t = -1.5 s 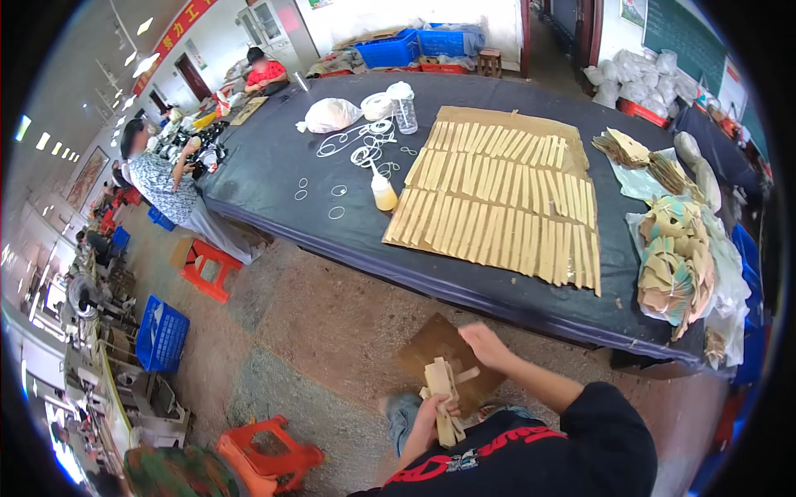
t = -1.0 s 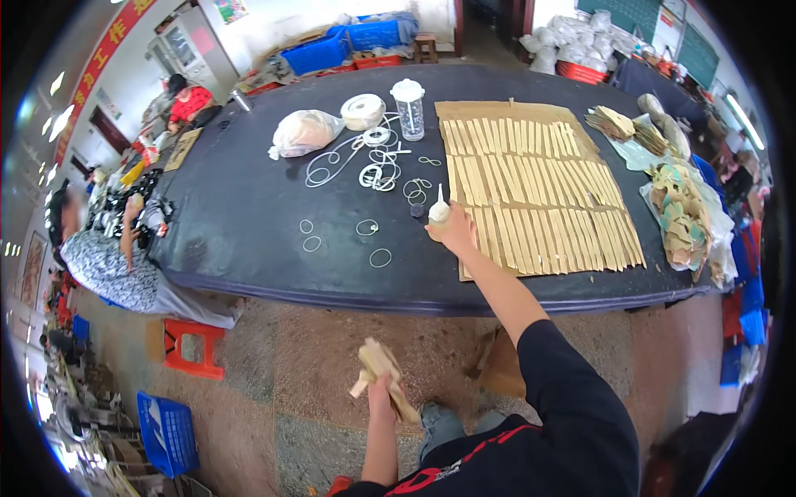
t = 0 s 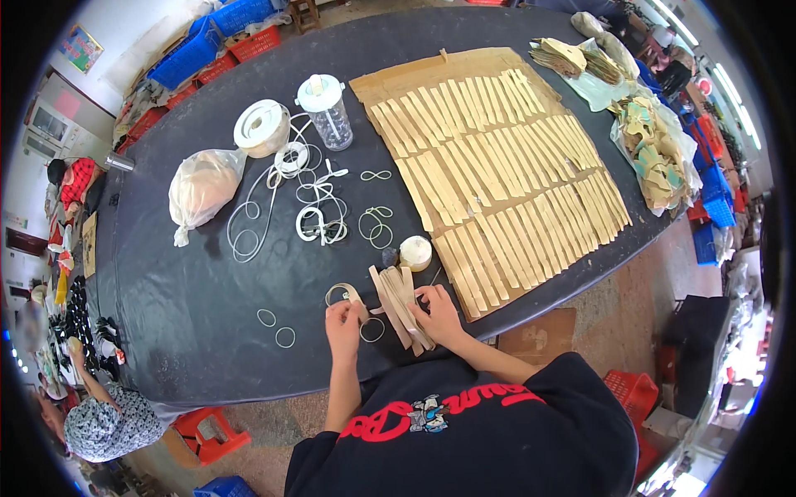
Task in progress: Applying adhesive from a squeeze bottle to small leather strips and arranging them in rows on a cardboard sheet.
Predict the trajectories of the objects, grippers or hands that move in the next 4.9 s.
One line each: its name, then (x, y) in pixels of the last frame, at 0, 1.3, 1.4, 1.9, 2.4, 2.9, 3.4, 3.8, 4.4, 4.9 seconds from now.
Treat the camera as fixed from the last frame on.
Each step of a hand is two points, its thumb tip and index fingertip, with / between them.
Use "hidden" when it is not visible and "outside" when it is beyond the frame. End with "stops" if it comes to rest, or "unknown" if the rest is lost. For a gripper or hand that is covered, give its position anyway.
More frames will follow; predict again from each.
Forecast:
tan leather strip: (354, 301) (361, 321) stops
tan leather strip: hidden hidden hidden hidden (398, 325) (381, 343) (383, 314) (427, 331) (443, 325) (438, 328)
left hand: (353, 303)/(355, 306) (381, 344)/(378, 351) (370, 352)/(366, 359) (384, 312)/(381, 312) (371, 311)/(377, 305) (361, 317)/(371, 309) (333, 296)/(351, 288) (411, 314)/(418, 309) (419, 281)/(440, 276) (417, 278)/(437, 278)
right hand: (412, 307)/(419, 294) (371, 292)/(374, 279) (398, 295)/(400, 284) (398, 327)/(401, 315) (403, 351)/(398, 341) (392, 357)/(382, 343) (415, 333)/(417, 324) (432, 337)/(433, 332) (461, 342)/(456, 330) (452, 354)/(444, 344)

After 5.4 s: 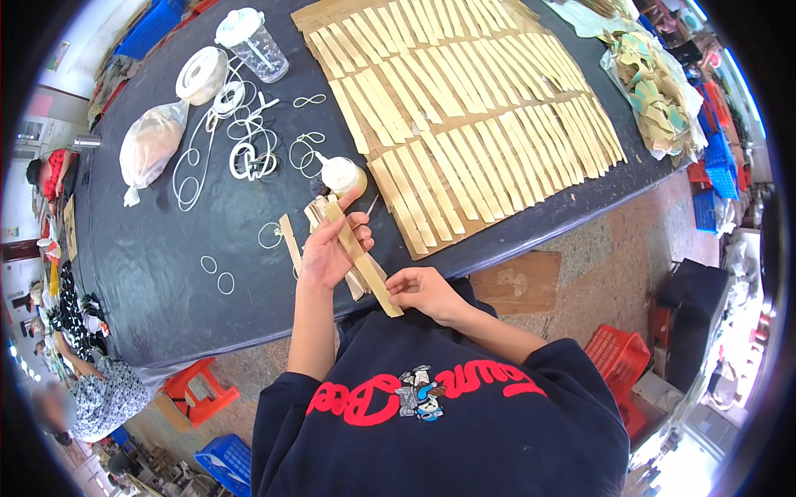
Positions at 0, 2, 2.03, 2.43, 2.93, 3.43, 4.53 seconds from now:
glue squeeze bottle: (343, 178) (287, 188) (290, 184) (296, 180) (305, 55) (383, 24) (375, 7)
tan leather strip: (362, 258) (262, 253) (251, 259) (203, 329) (246, 215) (288, 210) (284, 223)
tan leather strip: hidden (260, 240) (260, 240) (249, 295) stops
left hand: (340, 214)/(355, 190) (259, 257)/(269, 250) (251, 267)/(260, 258) (189, 327)/(191, 314) (239, 216)/(258, 212) (280, 214)/(297, 219) (271, 229)/(285, 243)
right hand: (391, 300)/(385, 289) (291, 177)/(278, 193) (294, 175)/(283, 189) (299, 174)/(295, 176) (297, 58)/(333, 6) outside outside

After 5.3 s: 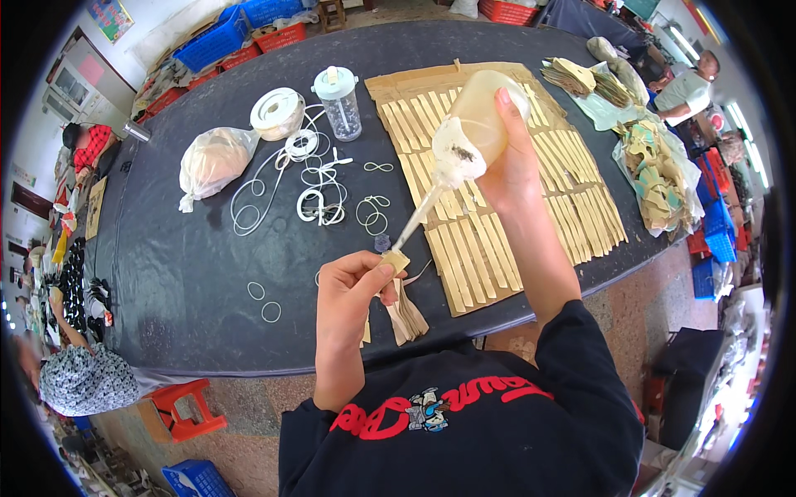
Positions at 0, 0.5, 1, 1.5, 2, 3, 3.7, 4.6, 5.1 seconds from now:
glue squeeze bottle: (478, 127) (464, 104) (446, 106) (432, 139) (501, 208) (561, 91) (589, 95) (522, 252) (517, 186)
tan leather strip: (394, 262) (370, 243) (362, 255) (338, 256) (431, 194) (548, 100) (538, 104) stops
tan leather strip: (354, 314) (354, 314) (354, 314) (354, 314) (354, 314) hidden hidden (351, 279) (383, 244)
left hand: (386, 264)/(397, 268) (361, 247)/(371, 251) (353, 260)/(360, 266) (329, 258)/(338, 261) (424, 180)/(437, 181) (549, 125)/(548, 124) (505, 124)/(504, 124) (352, 293)/(345, 292) (378, 246)/(398, 252)
right hand: (508, 93)/(470, 91) (483, 82)/(455, 76) (458, 80)/(441, 76) (442, 115)/(432, 104) (528, 180)/(478, 172) (568, 79)/(555, 80) (599, 88)/(581, 81) (542, 232)/(514, 234) (547, 179)/(522, 159)

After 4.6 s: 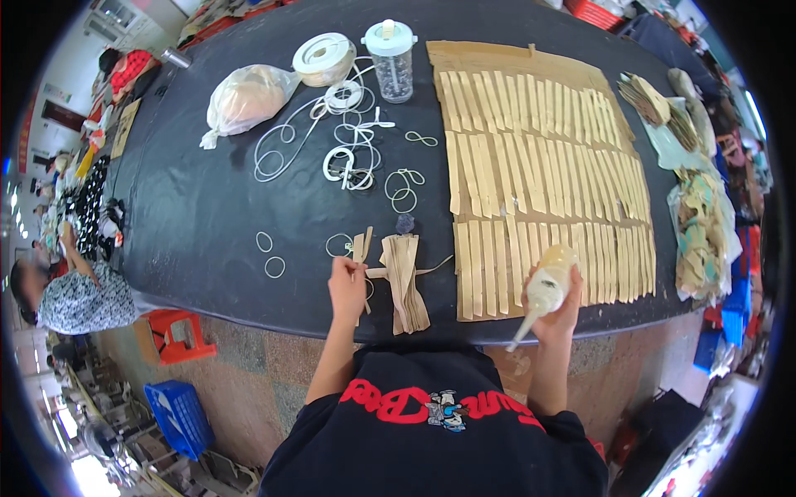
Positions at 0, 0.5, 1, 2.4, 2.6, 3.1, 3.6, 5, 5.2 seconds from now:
glue squeeze bottle: (550, 281) (571, 219) (594, 201) (608, 246) (632, 227) (663, 136) (628, 111) (476, 354) (474, 372)
tan leather strip: (366, 251) (402, 238) (425, 280) (582, 203) (613, 198) (643, 134) (618, 122) stops
left hand: (362, 267)/(355, 264) (396, 239)/(417, 250) (413, 279)/(426, 302) (565, 204)/(577, 194) (601, 196)/(611, 188) (631, 158)/(631, 155) (618, 143)/(615, 137) (476, 370)/(470, 315) (476, 386)/(470, 339)
right hand: (578, 267)/(547, 258) (607, 228)/(585, 188) (642, 206)/(614, 155) (642, 231)/(602, 205) (656, 219)/(624, 197) (677, 131)/(658, 121) (640, 103)/(626, 102) (493, 375)/(487, 379) (499, 371)/(491, 372)

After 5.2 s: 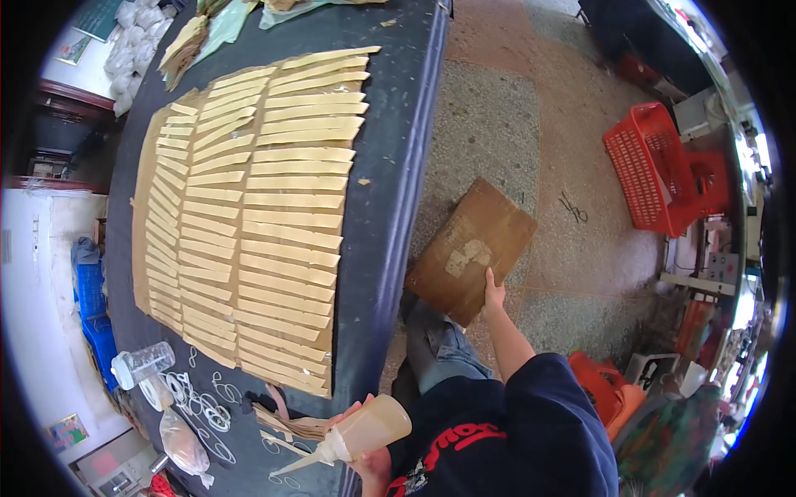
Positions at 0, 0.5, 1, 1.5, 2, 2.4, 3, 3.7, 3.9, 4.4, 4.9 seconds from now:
glue squeeze bottle: (366, 430) (369, 433) (303, 398) (229, 180) (237, 222) (235, 298) (245, 322) (116, 290) (108, 237) (128, 144) (147, 122)
tan leather strip: (286, 445) (286, 445) (286, 445) (286, 445) (292, 437) (267, 472) (331, 440) (210, 426) (193, 396) (177, 315) (177, 292)
wooden stool: (471, 251) (495, 251) (341, 394) hidden hidden hidden hidden hidden hidden hidden hidden
left hand: (364, 453)/(332, 414) (379, 450)/(337, 420) (324, 429)/(257, 403) (292, 401)/(274, 400) (295, 440)/(290, 444) (276, 470)/(277, 472) (309, 439)/(293, 442) (211, 437)/(213, 432) (193, 410)/(196, 407) (171, 331)/(172, 331) (162, 307)/(161, 305)
right hand: (488, 269)/(492, 270) (521, 261)/(531, 261) (329, 383)/(312, 373) (209, 151)/(219, 169) (215, 188)/(225, 209) (209, 272)/(221, 283) (217, 300)/(226, 302) (87, 269)/(101, 266) (80, 209)/(94, 214) (110, 109)/(118, 131) (132, 84)/(139, 116)

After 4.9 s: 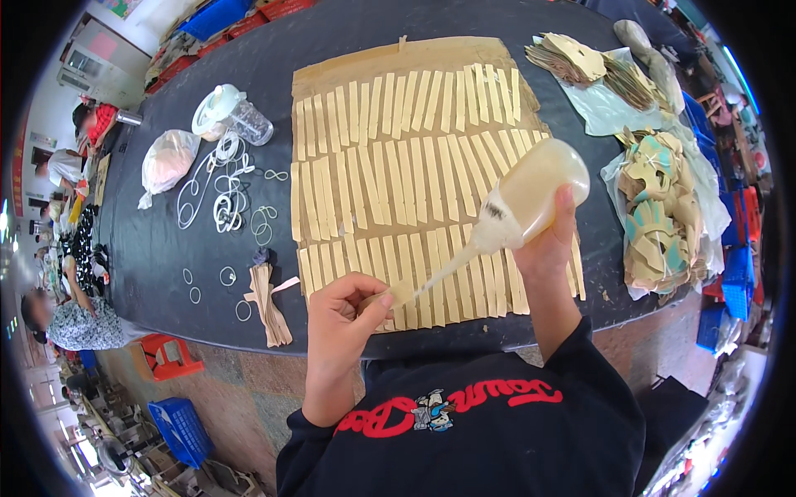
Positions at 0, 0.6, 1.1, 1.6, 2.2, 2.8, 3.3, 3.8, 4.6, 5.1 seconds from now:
glue squeeze bottle: (532, 196) (560, 183) (571, 88) (543, 76) (604, 159) (614, 254) (611, 257) (611, 251) (326, 278) (280, 268)
tan leather strip: (399, 293) (525, 165) (545, 96) (524, 90) (528, 95) stops
tan leather strip: hidden hidden hidden hidden hidden hidden hidden hidden (260, 300) (232, 352)
left hand: (388, 297)/(387, 291) (518, 159)/(524, 160) (534, 124)/(531, 118) (529, 116)/(524, 113) (456, 177)/(459, 176) (335, 345)/(322, 349) (324, 337)/(326, 334) (287, 318)/(289, 317) (265, 301)/(268, 294) (214, 352)/(221, 347)
right hand: (573, 187)/(536, 161) (590, 163)/(548, 155) (587, 75)/(562, 74) (557, 61)/(538, 66) (619, 148)/(590, 142) (633, 245)/(605, 237) (629, 246)/(596, 243) (628, 243)/(600, 238) (335, 246)/(298, 268) (279, 244)/(267, 269)

